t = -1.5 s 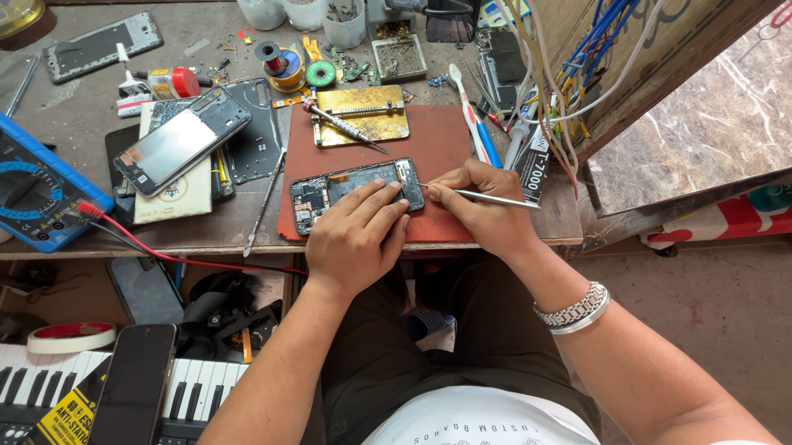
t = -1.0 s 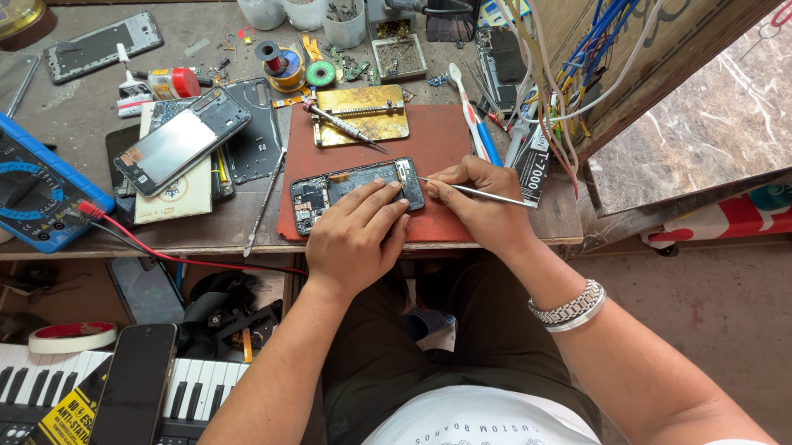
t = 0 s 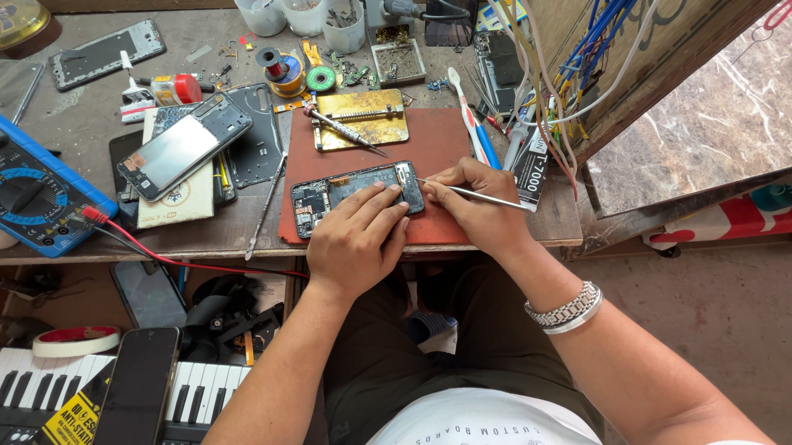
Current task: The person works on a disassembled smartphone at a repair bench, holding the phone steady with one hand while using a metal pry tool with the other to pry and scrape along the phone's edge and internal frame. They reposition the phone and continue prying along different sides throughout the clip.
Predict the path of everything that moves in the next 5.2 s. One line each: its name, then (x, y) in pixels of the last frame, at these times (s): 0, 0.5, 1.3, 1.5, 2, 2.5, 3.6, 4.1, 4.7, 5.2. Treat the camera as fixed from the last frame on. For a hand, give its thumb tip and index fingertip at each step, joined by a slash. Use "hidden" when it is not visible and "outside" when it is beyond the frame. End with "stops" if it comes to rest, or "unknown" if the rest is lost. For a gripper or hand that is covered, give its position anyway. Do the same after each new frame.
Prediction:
thin metal tweezer-like pry tool: (475, 194) (479, 195) (470, 200) (472, 224) (451, 217) (461, 213) (476, 184) (477, 183) (477, 186) (474, 191)
right hand: (436, 186)/(441, 192) (436, 188)/(443, 194) (432, 189)/(441, 193) (430, 198)/(445, 203) (422, 194)/(435, 194) (430, 201)/(441, 199) (433, 177)/(441, 184) stops

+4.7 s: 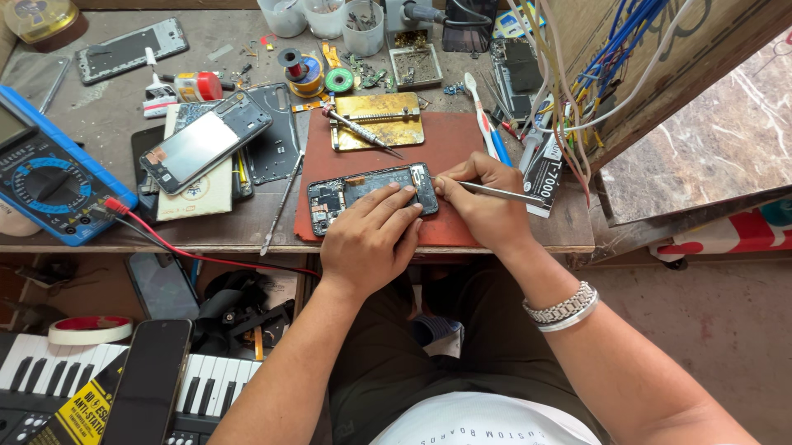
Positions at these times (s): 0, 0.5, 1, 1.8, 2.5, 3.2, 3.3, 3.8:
thin metal tweezer-like pry tool: (489, 190) (486, 195) (491, 194) (488, 192) (486, 183) (484, 181) (484, 183) (477, 174)
right hand: (443, 181)/(452, 186) (441, 180)/(450, 185) (442, 181)/(451, 187) (440, 179)/(450, 184) (439, 171)/(447, 178) (439, 170)/(445, 177) (439, 170)/(446, 177) (437, 167)/(441, 171)

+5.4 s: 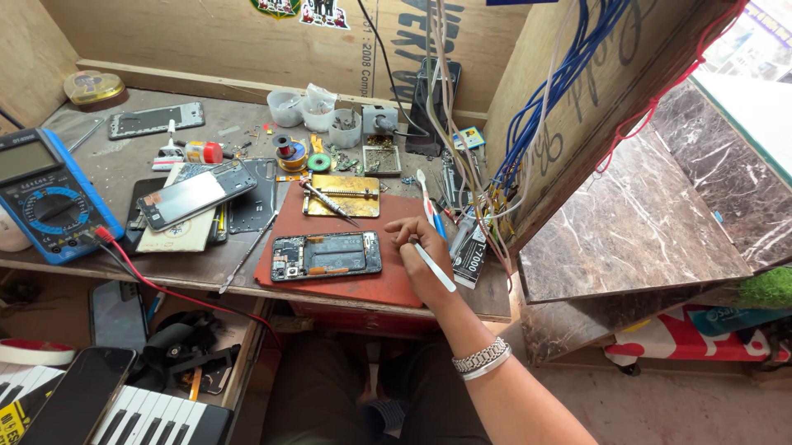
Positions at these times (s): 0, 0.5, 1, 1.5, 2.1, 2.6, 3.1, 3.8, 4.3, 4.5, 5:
thin metal tweezer-like pry tool: (432, 265) (433, 265) (430, 266) (422, 269) (409, 265) (442, 271) (440, 283) (444, 283) (446, 288) (439, 304) (449, 279)
right hand: (407, 247)/(404, 243) (405, 243)/(401, 241) (397, 235)/(395, 228) (398, 234)/(393, 229) (392, 244)/(392, 233) (407, 237)/(401, 231) (413, 256)/(415, 257) (405, 263)/(411, 267) (407, 276)/(413, 284) (397, 300)/(405, 304) (417, 264)/(415, 261)

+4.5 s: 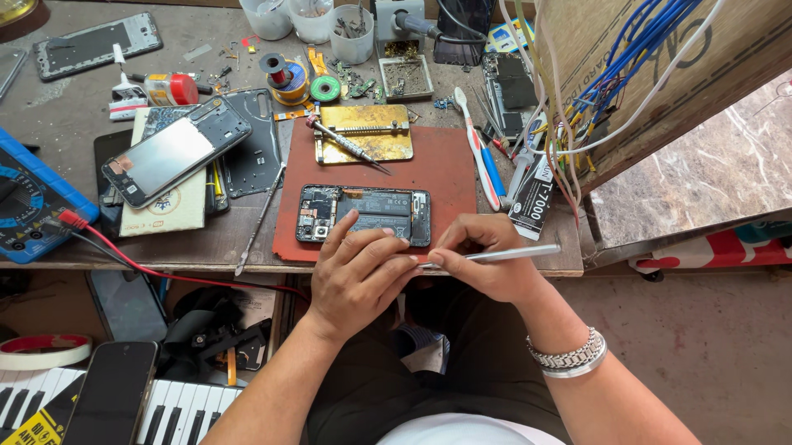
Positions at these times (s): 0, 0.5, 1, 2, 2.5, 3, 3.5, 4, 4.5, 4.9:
thin metal tweezer-like pry tool: (490, 257) (502, 227) (491, 243) (481, 243) (482, 244) (482, 244) (485, 261) (481, 242) (480, 241) (484, 264)
left hand: (418, 268)/(412, 258) (419, 288)/(401, 272) (410, 263)/(407, 253) (408, 259)/(407, 248) (407, 256)/(405, 240) (406, 256)/(406, 243) (409, 265)/(407, 261) (419, 295)/(391, 282) (418, 284)/(395, 271) (409, 266)/(405, 260)
right hand: (440, 255)/(449, 258) (462, 212)/(458, 208) (442, 229)/(453, 229) (436, 230)/(447, 229) (436, 233)/(444, 229) (435, 232)/(444, 231) (437, 263)/(447, 260) (436, 230)/(446, 225) (436, 232)/(445, 229) (436, 269)/(446, 264)

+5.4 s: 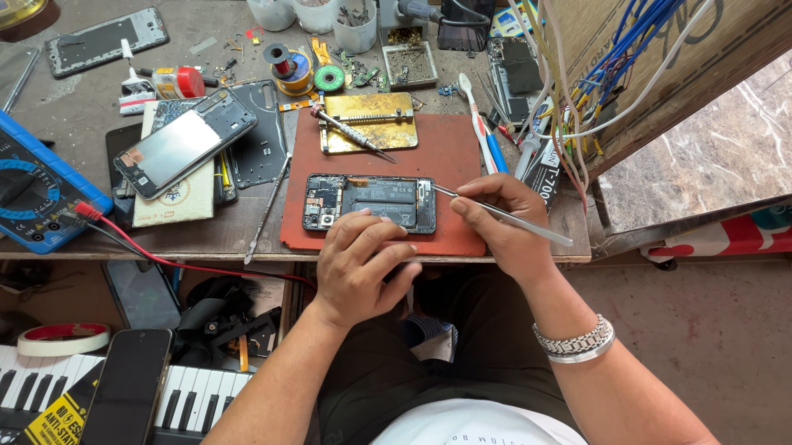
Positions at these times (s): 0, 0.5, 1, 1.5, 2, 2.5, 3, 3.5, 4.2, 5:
opened black smartphone with exposed battery: (369, 205) (369, 204) (371, 204) (369, 206) (388, 207) stops
thin metal tweezer-like pry tool: (504, 216) (497, 219) (490, 225) (484, 214) (505, 181) (509, 189) (499, 187) (492, 164) (489, 155) (492, 137)
left hand: (418, 263)/(410, 249) (412, 243)/(420, 221) (378, 235)/(359, 164) (340, 241)/(324, 162) (369, 248)/(354, 198) (375, 245)/(362, 206) (379, 250)/(363, 213) (379, 250)/(348, 217) (379, 250)/(341, 221) (375, 251)/(342, 223)
right hand: (462, 204)/(466, 193) (453, 201)/(460, 198) (444, 201)/(457, 204) (443, 192)/(451, 192) (462, 175)/(457, 172) (464, 184)/(459, 176) (455, 180)/(457, 171) (448, 168)/(449, 167) (447, 166)/(446, 166) (442, 152)/(440, 150)

